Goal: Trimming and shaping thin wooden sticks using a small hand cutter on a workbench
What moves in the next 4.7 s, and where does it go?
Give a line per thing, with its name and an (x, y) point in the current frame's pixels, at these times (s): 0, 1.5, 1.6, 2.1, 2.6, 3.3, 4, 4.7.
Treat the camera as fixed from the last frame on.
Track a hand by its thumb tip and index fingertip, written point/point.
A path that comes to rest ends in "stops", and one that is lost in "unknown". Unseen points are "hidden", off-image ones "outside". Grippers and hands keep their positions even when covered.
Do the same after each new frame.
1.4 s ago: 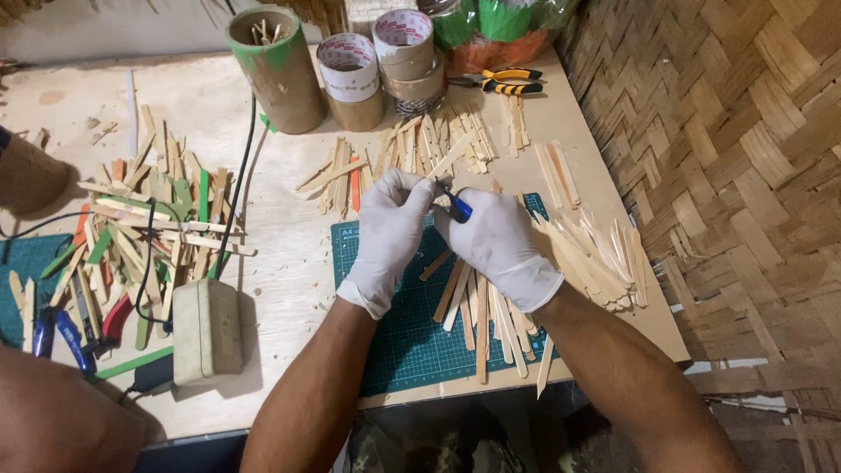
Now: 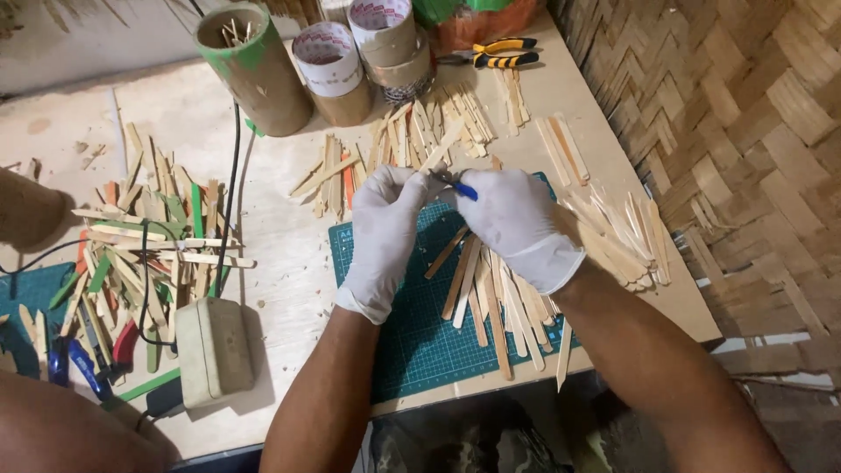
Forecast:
blue-handled hand cutter: (461, 188) (466, 197) (466, 197) (467, 197) (469, 191) (485, 175) (525, 136) (549, 128)
flat wooden stick: (440, 150) (447, 174) (447, 174) (446, 176) (447, 173) (441, 158) (452, 167) (447, 149)
flat wooden stick: (443, 147) (450, 173) (449, 173) (448, 175) (450, 172) (443, 157) (455, 167) (450, 149)
left hand: (432, 175)/(434, 181) (436, 196)/(435, 198) (436, 196)/(434, 198) (439, 196)/(439, 198) (438, 196)/(441, 198) (434, 178)/(436, 184) (431, 186)/(432, 188) (420, 162)/(417, 154)
right hand: (463, 190)/(468, 197) (473, 203)/(471, 196) (473, 203)/(474, 200) (475, 203)/(477, 202) (472, 190)/(478, 191) (485, 173)/(475, 161) (470, 153)/(473, 145) (493, 130)/(498, 128)

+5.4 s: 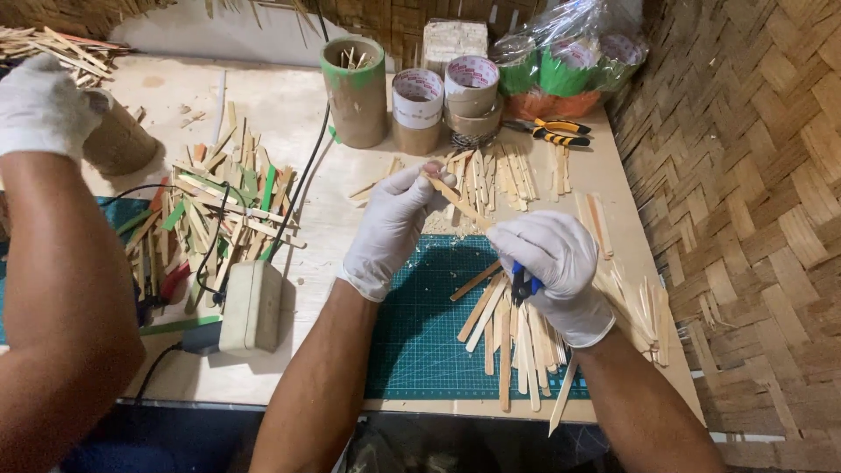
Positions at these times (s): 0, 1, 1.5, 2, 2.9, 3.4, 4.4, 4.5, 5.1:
blue-handled hand cutter: (522, 280) (546, 239) (539, 216) (534, 215) (544, 211) (563, 208) (562, 199) (569, 186) (509, 128)
flat wooden stick: (459, 202) (476, 201) (461, 192) (461, 193) (464, 196) (458, 194) (401, 165) (405, 168) (417, 165)
flat wooden stick: (461, 204) (478, 202) (463, 192) (467, 187) (483, 160) (507, 160) (514, 218) (523, 209) (484, 182)
left hand: (430, 176)/(438, 167) (443, 174)/(443, 165) (479, 198)/(474, 198) (477, 197)/(476, 196) (464, 192)/(471, 198) (453, 188)/(461, 196) (412, 170)/(419, 181) (418, 169)/(423, 181) (425, 171)/(431, 184)
right hand: (495, 238)/(488, 239) (500, 219)/(509, 215) (481, 213)/(493, 213) (486, 217)/(491, 216) (507, 204)/(512, 206) (531, 195)/(532, 201) (534, 199)/(537, 218) (537, 188)/(538, 205) (495, 141)/(516, 155)

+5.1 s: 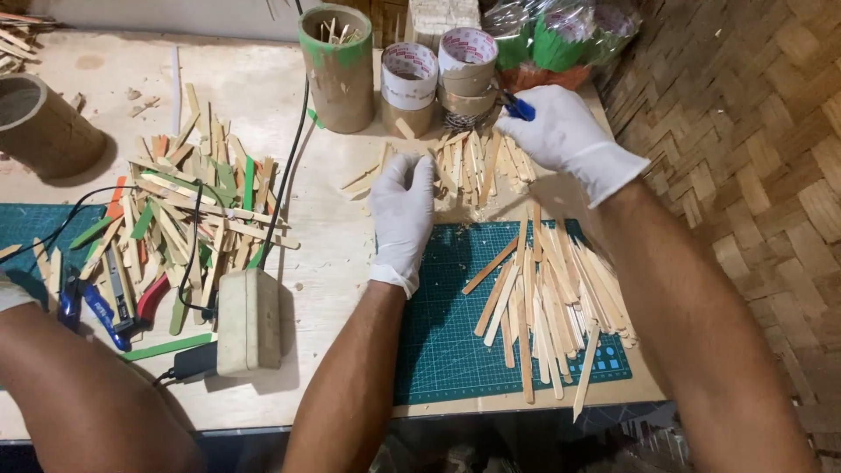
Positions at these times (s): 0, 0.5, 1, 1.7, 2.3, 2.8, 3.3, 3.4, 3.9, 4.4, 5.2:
blue-handled hand cutter: (516, 106) (511, 136) (567, 158) (650, 265) (603, 424) (688, 382) (633, 282) (608, 332) (665, 336) (652, 327) (663, 324)
flat wooden stick: (419, 150) (437, 168) hidden hidden hidden hidden hidden hidden (480, 202) (494, 200) (496, 198)
flat wooden stick: (490, 166) (472, 176) hidden hidden hidden hidden hidden hidden hidden hidden hidden
pale pointed wooden stick: (586, 372) (586, 372) (586, 372) (586, 372) (584, 366) (628, 340) hidden hidden hidden hidden hidden
left hand: (429, 157)/(435, 170) (436, 157)/(441, 167) (512, 196)/(492, 194) (494, 185)/(495, 204) (492, 181)/(489, 206) (491, 181)/(493, 208) (470, 175)/(488, 193) (470, 177)/(489, 196) (475, 180)/(487, 201) (489, 188)/(499, 212) (495, 201)/(507, 220)
right hand: (500, 121)/(525, 135) (472, 151)/(479, 163) (532, 178)/(531, 162) (612, 285)/(625, 297) (577, 432)/(576, 383) (635, 351)/(642, 351) (594, 295)/(601, 314) (571, 346)/(584, 324) (628, 338)/(645, 322) (628, 330)/(642, 316) (630, 334)/(638, 334)

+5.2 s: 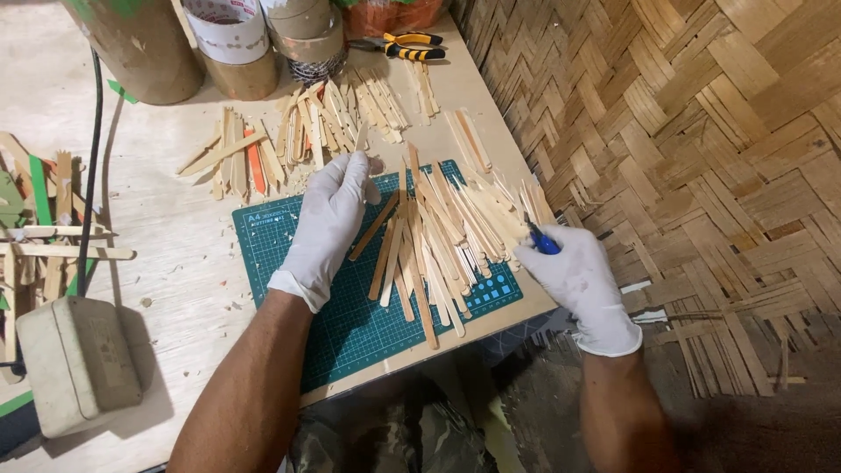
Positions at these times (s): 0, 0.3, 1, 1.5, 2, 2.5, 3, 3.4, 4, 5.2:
blue-handled hand cutter: (541, 239) (529, 250) (455, 183) (451, 154) (410, 119) (433, 113) (419, 119) (411, 135) (426, 126) (409, 136)
flat wooden stick: (361, 147) (360, 147) (355, 151) (353, 158) (368, 155) (347, 162) (343, 159) (371, 161) (356, 162) (366, 164)
flat wooden stick: (497, 219) (493, 221) (456, 221) (437, 211) (375, 150) (356, 156) (355, 157) (374, 152) (388, 153) (367, 162)
left hand: (360, 151)/(381, 169) (361, 151)/(380, 170) (348, 149)/(368, 160) (361, 148)/(367, 146) (371, 163)/(365, 152) (352, 159)/(353, 155) (353, 157)/(354, 153) (369, 169)/(368, 164) (362, 172)/(360, 160) (365, 176)/(364, 159)
right hand: (516, 255)/(523, 254) (488, 262)/(498, 253) (440, 204)/(457, 221) (440, 184)/(461, 203) (370, 126)/(377, 122) (522, 56)/(404, 94) (412, 92)/(392, 105) (361, 139)/(374, 125) (389, 125)/(396, 119) (369, 141)/(374, 129)

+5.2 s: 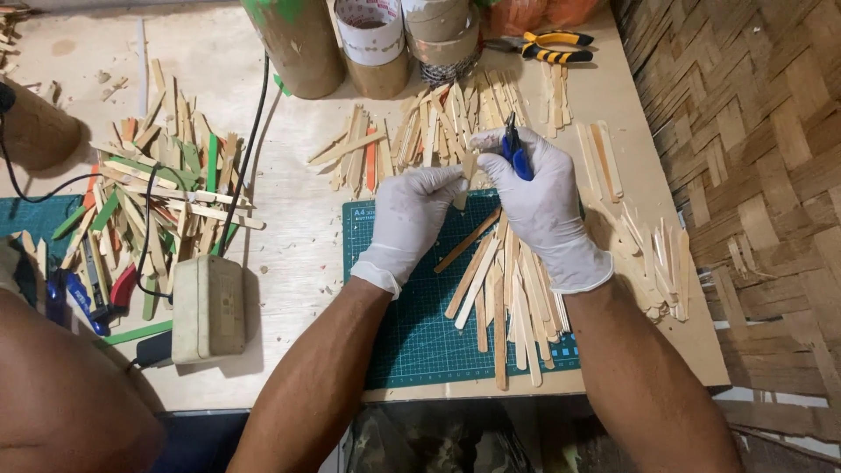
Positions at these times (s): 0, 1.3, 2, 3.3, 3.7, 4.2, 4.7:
blue-handled hand cutter: (516, 152) (497, 164) (513, 148) (525, 146) (516, 162) (502, 170) (501, 173)
flat wooden stick: (467, 175) (465, 179) (473, 188) (480, 168) (467, 166) (462, 157) (462, 159)
flat wooden stick: (469, 172) (467, 177) (475, 185) (481, 166) (469, 164) (463, 156) (463, 157)
left hand: (465, 186)/(467, 169) (467, 179)/(470, 179) (478, 187)/(475, 184) (471, 178)/(484, 173) (463, 165)/(477, 160) (458, 161)/(466, 143) (458, 160)/(466, 147)
right hand: (473, 153)/(480, 141) (458, 168)/(467, 154) (469, 156)/(476, 147) (478, 155)/(485, 149) (483, 153)/(482, 139) (474, 164)/(470, 136) (469, 171)/(465, 139)

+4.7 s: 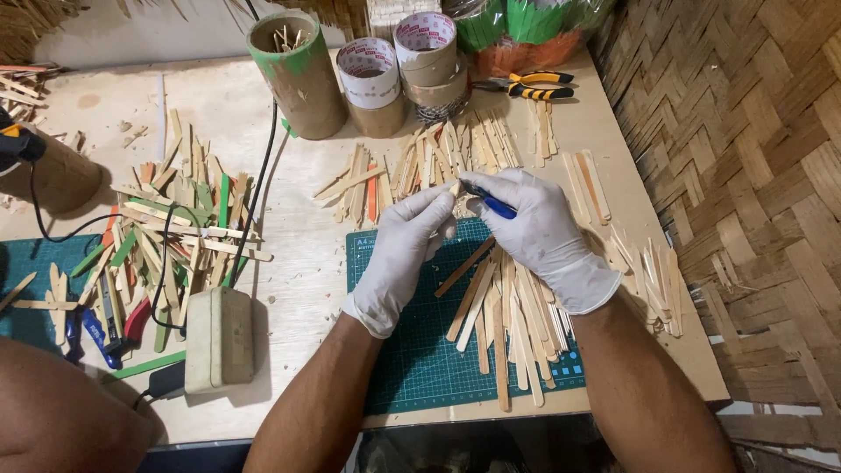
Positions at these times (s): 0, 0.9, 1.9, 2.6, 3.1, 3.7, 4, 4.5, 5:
blue-handled hand cutter: (493, 202) (493, 206) (493, 199) (534, 165) (511, 179) (509, 186) (478, 210) (466, 212) (496, 195)
flat wooden stick: (456, 191) (457, 193) (455, 191) (446, 190) (474, 201) (453, 208) (411, 186) (413, 187) (428, 175)
flat wooden stick: (457, 189) (458, 192) (457, 190) (447, 189) (475, 200) (454, 208) (412, 187) (415, 189) (429, 177)
left hand: (453, 192)/(460, 179) (456, 194)/(464, 183) (453, 188)/(464, 196) (444, 185)/(463, 195) (470, 207)/(487, 212) (454, 199)/(464, 194) (406, 166)/(417, 165) (395, 166)/(409, 161) (401, 168)/(405, 141)
right hand: (463, 202)/(458, 173) (470, 206)/(466, 182) (487, 200)/(477, 179) (499, 166)/(501, 171) (466, 180)/(479, 187) (465, 181)/(469, 177) (445, 215)/(461, 190) (442, 205)/(452, 198) (462, 192)/(470, 187)

